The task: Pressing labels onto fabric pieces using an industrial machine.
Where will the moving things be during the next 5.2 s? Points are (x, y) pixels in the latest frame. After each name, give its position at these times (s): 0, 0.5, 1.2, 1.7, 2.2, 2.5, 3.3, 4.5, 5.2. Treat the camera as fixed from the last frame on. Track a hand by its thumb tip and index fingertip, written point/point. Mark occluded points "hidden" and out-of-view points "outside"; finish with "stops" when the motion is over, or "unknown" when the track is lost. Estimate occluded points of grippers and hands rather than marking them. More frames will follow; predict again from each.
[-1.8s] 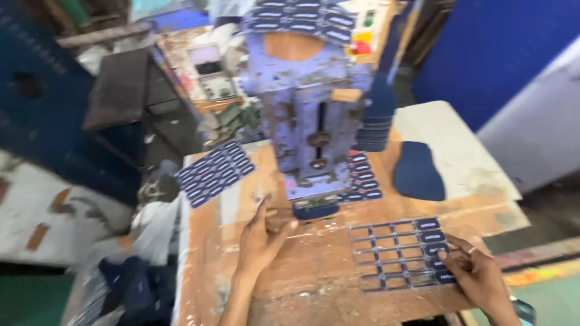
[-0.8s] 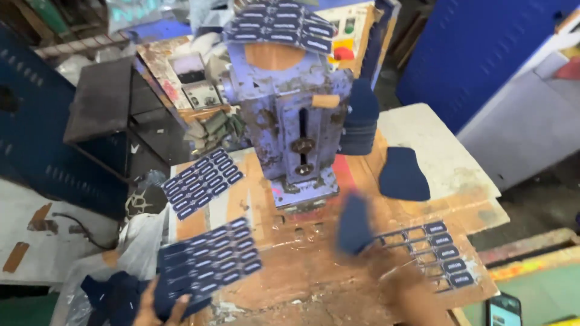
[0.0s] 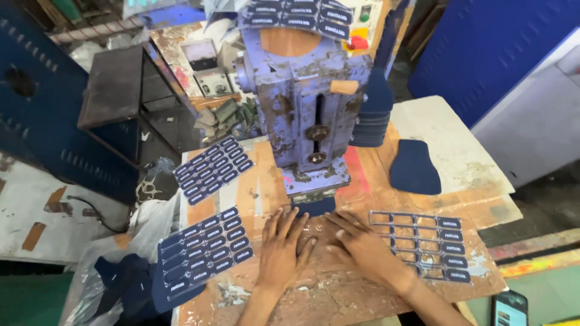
mostly used label sheet: (419, 246) (431, 276) (297, 225) (296, 227) (292, 225) (292, 225) (292, 225) (296, 227) (212, 303)
mostly full label sheet: (205, 251) (205, 251) (205, 251) (205, 251) (205, 251) (200, 259) (326, 273) (428, 248) (428, 248)
navy fabric piece: (179, 285) (179, 285) (179, 285) (179, 285) (179, 285) (178, 296) (301, 280) hidden hidden
navy fabric piece: (314, 206) (319, 204) (319, 204) (319, 204) (319, 204) (319, 204) (319, 204) (314, 203) (203, 242)
navy fabric piece: (414, 168) (414, 168) (414, 168) (414, 168) (414, 168) (414, 168) (414, 168) (414, 168) (374, 208)
left hand: (313, 241)/(304, 214) (314, 240)/(304, 215) (324, 248)/(301, 216) (323, 248)/(303, 214) (286, 247)/(272, 220) (184, 255)/(170, 247) (291, 248)/(299, 251) (309, 203)/(294, 176) (209, 274)/(192, 269)
right hand: (328, 248)/(330, 223) (450, 277)/(446, 262) (329, 223)/(329, 207) (329, 221)/(329, 205) (350, 245)/(347, 230) (364, 285)/(361, 259) (351, 281)/(339, 282) (447, 215)/(460, 198) (397, 253)/(393, 235)

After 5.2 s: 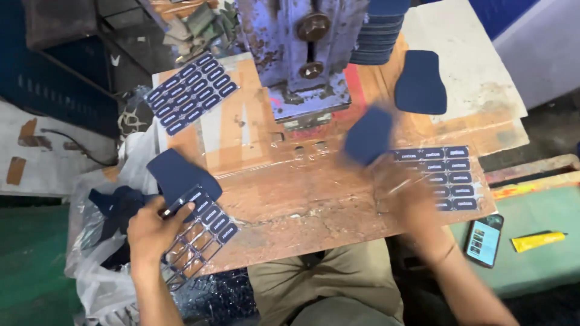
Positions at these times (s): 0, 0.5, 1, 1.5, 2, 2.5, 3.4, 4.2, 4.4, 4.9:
mostly used label sheet: (198, 237) (196, 235) (196, 235) (196, 235) (196, 235) (196, 235) (227, 249) (313, 239) (403, 184) (415, 186)
mostly full label sheet: (430, 178) (430, 178) (435, 181) (323, 163) (320, 148) stops
navy fabric piece: (182, 178) (182, 184) (182, 184) (182, 184) (182, 184) (182, 184) (209, 221) (291, 181) (259, 195) hidden
navy fabric piece: (368, 136) (302, 136) (296, 136) stops
left hand: (193, 210)/(175, 206) (302, 172)/(293, 142) (304, 175)/(293, 148) (298, 180)/(290, 143) (291, 183)/(291, 143) (294, 182)/(291, 142) (224, 237)/(216, 220) (298, 188)/(295, 177) (272, 211)/(267, 198) (172, 190)/(134, 183)
right hand: (389, 183)/(386, 165) (321, 164)/(319, 138) (466, 183)/(496, 168) (355, 159)/(354, 138) (358, 141)/(359, 118) (358, 141)/(360, 117) (340, 219)/(336, 202) (367, 214)/(364, 213) (444, 140)/(442, 141) (461, 153)/(465, 143)

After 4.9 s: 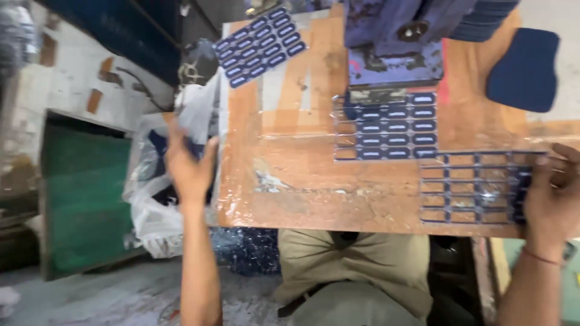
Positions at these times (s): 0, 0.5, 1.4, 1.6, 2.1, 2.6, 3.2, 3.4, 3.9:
mostly used label sheet: (480, 188) (500, 182) (500, 182) (500, 182) (488, 174) (359, 147) (344, 119) stops
mostly full label sheet: (386, 126) (388, 138) (246, 179) stops
navy fabric piece: (352, 109) (358, 121) (216, 143) stops
navy fabric piece: (524, 71) (524, 71) (383, 128) (369, 108) (383, 103) stops
left hand: (218, 143)/(184, 128) (356, 113)/(347, 90) (310, 154)/(290, 116) (350, 144)/(348, 110) (353, 147)/(351, 119) (359, 157)/(347, 123) (354, 140)/(348, 113) stops
right hand: (543, 163)/(553, 152) (506, 110)/(537, 71) (369, 190)/(386, 150) (370, 148)/(378, 112) (492, 189)/(544, 176) (389, 141)/(387, 123) (374, 123)/(380, 111) stops

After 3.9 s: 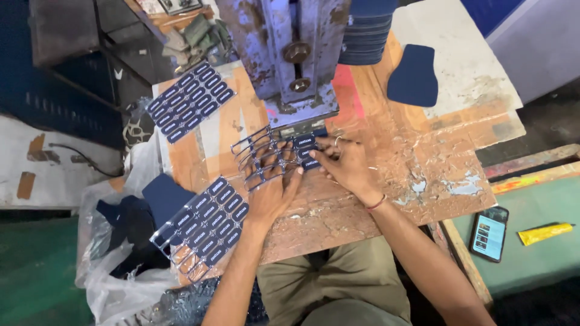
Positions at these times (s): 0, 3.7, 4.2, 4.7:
mostly used label sheet: (276, 156) (225, 231) (228, 226) (222, 232)
navy fabric piece: (310, 134) (218, 182) (222, 181) (216, 186)
navy fabric piece: (412, 77) hidden hidden (331, 163)
left hand: (300, 170)/(289, 145) (236, 193)/(227, 178) (238, 191)/(225, 182) (230, 197)/(219, 188)

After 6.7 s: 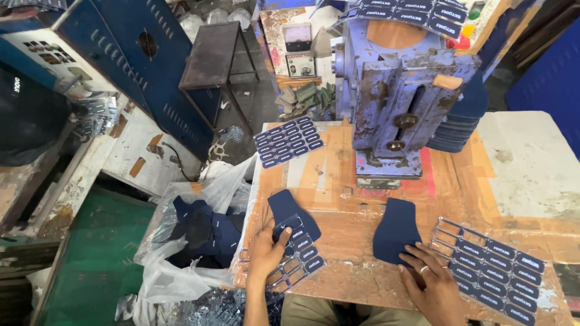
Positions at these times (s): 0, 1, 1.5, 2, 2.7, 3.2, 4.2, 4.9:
mostly used label sheet: (285, 257) (270, 248) stops
mostly full label sheet: (488, 270) (488, 270) (488, 270) (541, 294) (399, 209) stops
navy fabric piece: (292, 217) (269, 208) stops
navy fabric piece: (397, 234) (394, 208) (389, 198) (375, 202) stops
left hand: (289, 229)/(284, 223) (343, 232)/(332, 203) (374, 235)/(369, 207) (371, 236)/(365, 208) (369, 237)/(359, 203) (368, 235)/(360, 204) stops
right hand: (402, 269)/(404, 258) (378, 258)/(390, 223) (381, 244)/(386, 219) (579, 311)/outside (417, 215)/(424, 199) stops

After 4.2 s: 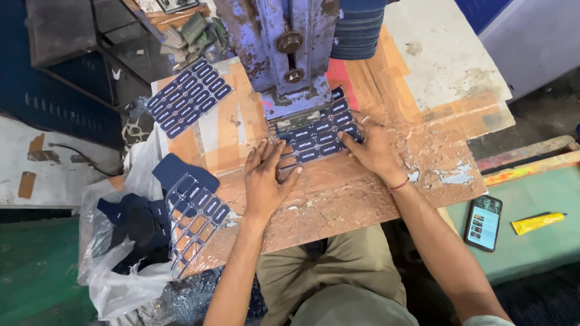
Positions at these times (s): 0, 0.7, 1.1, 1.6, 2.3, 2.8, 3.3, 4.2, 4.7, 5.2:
mostly used label sheet: (195, 223) (195, 223) (195, 223) (195, 223) (202, 234) (281, 230) (341, 248) (396, 158) (386, 166) (386, 166)
mostly full label sheet: (313, 132) (312, 133) (312, 134) (312, 134) (310, 138) (310, 138) (310, 138) (320, 132) (202, 219) (204, 202)
navy fabric piece: (184, 181) (184, 181) (184, 181) (184, 181) (192, 189) (287, 199) (279, 193) hidden hidden hidden
navy fabric piece: (287, 138) (287, 138) (287, 138) (287, 138) (287, 138) (287, 138) (287, 138) (205, 175) (169, 192) (183, 179)
left hand: (299, 169)/(281, 142) (297, 168)/(283, 143) (296, 168)/(282, 143) (293, 165)/(282, 143) (200, 196)/(188, 187) (280, 181)/(276, 186) (298, 186)/(289, 183) (304, 129)/(280, 115) (231, 200)/(181, 181) (329, 20)/(304, 34)
right hand: (340, 133)/(344, 110) (339, 136)/(343, 113) (339, 136)/(343, 114) (340, 136)/(345, 114) (381, 187)/(384, 172) (291, 206)/(288, 193) (359, 217)/(352, 219) (433, 145)/(439, 135) (415, 137)/(439, 109) outside

